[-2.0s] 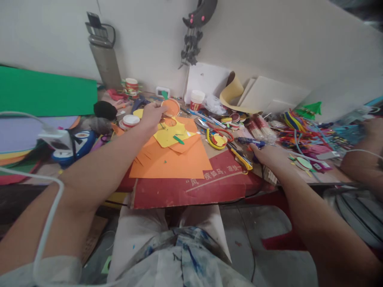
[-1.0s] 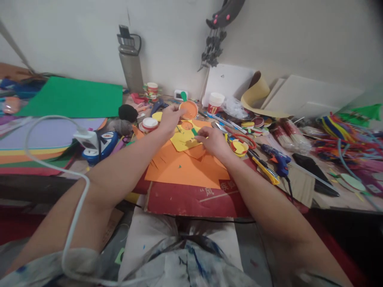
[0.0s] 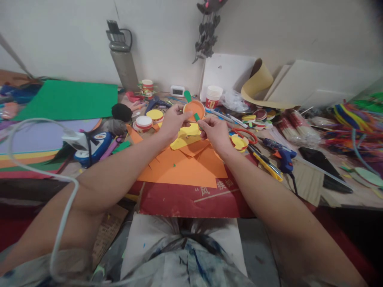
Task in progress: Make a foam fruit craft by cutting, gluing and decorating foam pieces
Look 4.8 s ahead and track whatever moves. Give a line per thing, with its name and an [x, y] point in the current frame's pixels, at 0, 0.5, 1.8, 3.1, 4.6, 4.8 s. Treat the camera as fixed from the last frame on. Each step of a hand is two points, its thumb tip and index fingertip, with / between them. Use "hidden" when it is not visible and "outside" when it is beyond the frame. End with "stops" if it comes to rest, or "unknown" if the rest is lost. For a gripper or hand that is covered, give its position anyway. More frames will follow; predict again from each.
orange foam disc with green tab: [194, 111] [192, 111] [190, 113] [195, 116] [197, 118] [199, 118]
small green foam strip: [197, 118] [198, 123] [196, 123] [198, 123] [198, 131] [200, 132]
left hand: [199, 112]/[188, 110] [196, 117]/[189, 111] [196, 119]/[187, 114] [200, 127]/[194, 118] [197, 129]/[196, 113] [199, 130]/[198, 113]

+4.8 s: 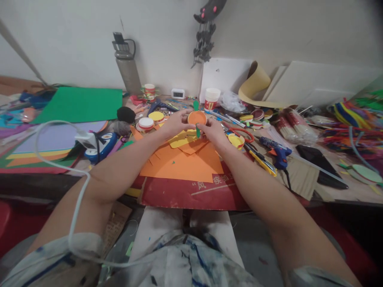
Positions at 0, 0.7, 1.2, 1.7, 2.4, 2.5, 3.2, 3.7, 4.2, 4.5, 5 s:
orange foam disc with green tab: [197, 119] [193, 115] [193, 115] [196, 118] [193, 116] [191, 112] [195, 116] [190, 114] stops
small green foam strip: [198, 132] [197, 125] [195, 123] [199, 128] [196, 124] [193, 122] [196, 127] [192, 124] stops
yellow foam disc: [235, 140] [235, 140] [235, 140] [235, 140] [235, 140] [235, 140] [235, 140] [235, 140] [235, 140] [228, 137] [213, 114]
left hand: [197, 130]/[196, 114] [196, 124]/[192, 114] [195, 122]/[191, 110] [196, 124]/[193, 112] [193, 120]/[192, 110] [191, 118]/[190, 107] [196, 122]/[193, 114] [189, 109]/[184, 115] [190, 111]/[185, 114] stops
right hand: [193, 124]/[200, 125] [201, 114]/[203, 121] [194, 120]/[200, 123] [196, 125]/[198, 124] [197, 117]/[202, 122] [202, 118]/[204, 122] [200, 117]/[201, 123] [212, 109]/[212, 112] [224, 123]/[226, 127] [229, 143]/[235, 141] [224, 112]/[228, 117]

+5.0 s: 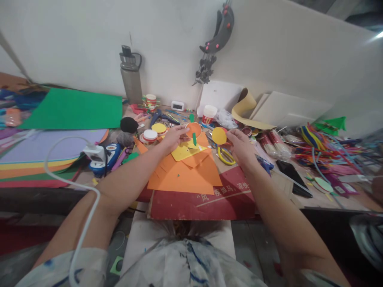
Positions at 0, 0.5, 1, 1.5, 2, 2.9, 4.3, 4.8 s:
blue hot glue gun: [265, 164] [265, 164] [265, 164] [265, 164] [265, 164] [265, 164] [268, 162] [295, 139]
orange foam disc with green tab: [194, 130] [191, 130] [195, 129] [198, 130] [201, 135] hidden [192, 148] [192, 148]
small green foam strip: [194, 140] [193, 138] [196, 137] [197, 140] [197, 142] hidden [189, 155] [189, 155]
yellow foam disc: [219, 136] [203, 151] [204, 150] [205, 154] stops
left hand: [194, 129]/[187, 130] [191, 128]/[187, 129] [192, 125]/[187, 128] [196, 127]/[191, 131] [201, 132]/[196, 134] [197, 126]/[192, 130] [188, 119]/[185, 125] [188, 121]/[186, 126]
right hand: [225, 132]/[228, 136] [203, 148]/[205, 148] [200, 157]/[201, 145] [204, 136]/[205, 127] [203, 132]/[203, 126] [199, 136]/[202, 137] [263, 169]/[268, 171] [271, 150]/[282, 144]

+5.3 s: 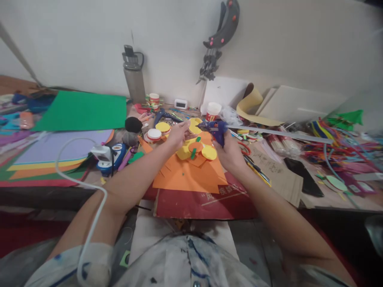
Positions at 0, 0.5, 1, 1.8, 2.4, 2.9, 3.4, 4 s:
left hand: [192, 120]/[191, 126] [195, 121]/[194, 127] [196, 120]/[197, 125] [197, 119]/[197, 125] [199, 121]/[200, 128] [199, 121]/[199, 127] [197, 120]/[198, 126] [197, 119]/[197, 125]
right hand: [213, 142]/[213, 132] [213, 142]/[212, 134] [215, 141]/[215, 132] [214, 144]/[213, 136] [215, 142]/[214, 135] [220, 141]/[220, 133] [220, 143]/[220, 136] [218, 145]/[219, 139]

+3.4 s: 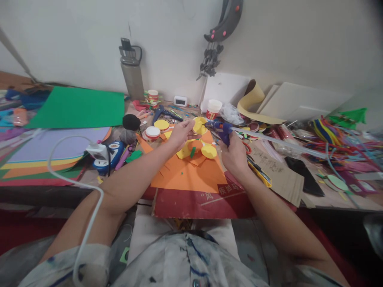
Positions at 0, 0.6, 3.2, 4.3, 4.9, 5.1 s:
blue hot glue gun: [223, 129] [220, 133] [279, 163] [282, 168] stops
orange foam disc with green tab: [195, 145] [195, 145] [195, 145] [195, 145] [205, 123] [211, 122]
small green foam strip: [193, 151] [193, 151] [193, 151] [194, 153] [215, 133] [216, 135]
yellow foam-lined round lid: [200, 125] [199, 123] [194, 121] [186, 117] [186, 118] [191, 123]
left hand: [198, 118]/[198, 124] [197, 117]/[197, 123] [189, 112]/[191, 118] [180, 109]/[182, 114] [178, 109]/[182, 115] [186, 116]/[188, 120]
right hand: [221, 142]/[221, 135] [219, 144]/[220, 138] [276, 163]/[285, 169] [198, 146]/[189, 141] [209, 124]/[210, 124] [214, 123]/[216, 123]

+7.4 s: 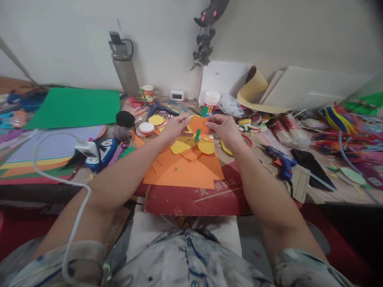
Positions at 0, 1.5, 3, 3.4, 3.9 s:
left hand: [193, 117]/[194, 121] [195, 119]/[196, 123] [198, 129]/[198, 124] [199, 127]/[199, 122] [195, 124]/[196, 122]

